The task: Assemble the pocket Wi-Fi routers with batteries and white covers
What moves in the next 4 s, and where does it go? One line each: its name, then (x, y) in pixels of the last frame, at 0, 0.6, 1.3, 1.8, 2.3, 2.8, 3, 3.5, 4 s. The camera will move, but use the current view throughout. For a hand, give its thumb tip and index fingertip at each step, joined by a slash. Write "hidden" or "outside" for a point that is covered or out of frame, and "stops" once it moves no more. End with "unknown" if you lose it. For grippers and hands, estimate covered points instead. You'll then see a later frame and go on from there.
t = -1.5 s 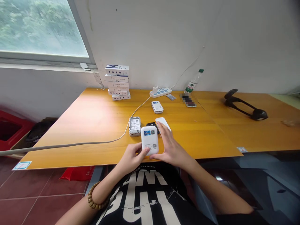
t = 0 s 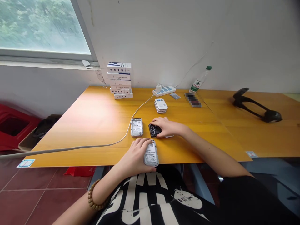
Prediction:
pocket router body: (150, 154) (151, 156) (152, 152) (152, 152) (152, 155) (156, 158) (153, 161) (151, 150) (156, 134)
black battery: (155, 129) (150, 153) (152, 152) (152, 151) hidden hidden hidden hidden hidden
white router cover: (166, 127) (166, 127) (166, 128) (159, 140) (152, 153) (156, 156) (153, 160) (151, 149) (156, 133)
left hand: (153, 170)/(154, 143) (151, 167)/(148, 140) (151, 166)/(152, 144) (152, 168)/(149, 136) (153, 168)/(151, 139) (157, 170)/(150, 141) (148, 152)/(148, 153) (151, 153)/(151, 152) (158, 143)/(155, 146)
right hand: (157, 138)/(148, 127) (150, 160)/(144, 148) (167, 139)/(158, 119) (160, 154)/(156, 123) (156, 169)/(150, 142) (159, 146)/(156, 151) (156, 153)/(161, 161) (151, 162)/(149, 159) (159, 144)/(150, 119)

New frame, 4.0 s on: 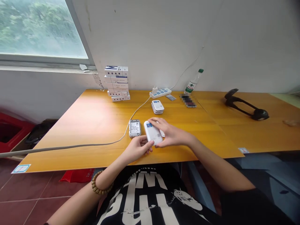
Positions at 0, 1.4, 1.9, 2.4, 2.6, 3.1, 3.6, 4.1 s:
pocket router body: (153, 133) (158, 105) stops
white router cover: (153, 132) (158, 104) stops
pocket router body: (135, 128) (148, 152) stops
black battery: hidden (152, 130) (148, 149) (149, 149) (149, 150) (148, 149) hidden hidden
white router cover: (162, 131) (162, 131) (162, 131) (162, 131) (162, 128) (155, 148) (148, 152) (147, 151)
left hand: (155, 141)/(153, 145) (150, 169)/(150, 139) (149, 165)/(146, 134) (149, 164)/(149, 141) (149, 167)/(149, 140) (150, 165)/(146, 133) (150, 165)/(145, 132) (149, 165)/(147, 134)
right hand: (156, 143)/(147, 119) (152, 140)/(146, 125) (148, 156)/(143, 147) (157, 143)/(153, 134) (161, 130)/(159, 119) (153, 136)/(151, 137) (142, 143)/(144, 142) (150, 155)/(146, 142)

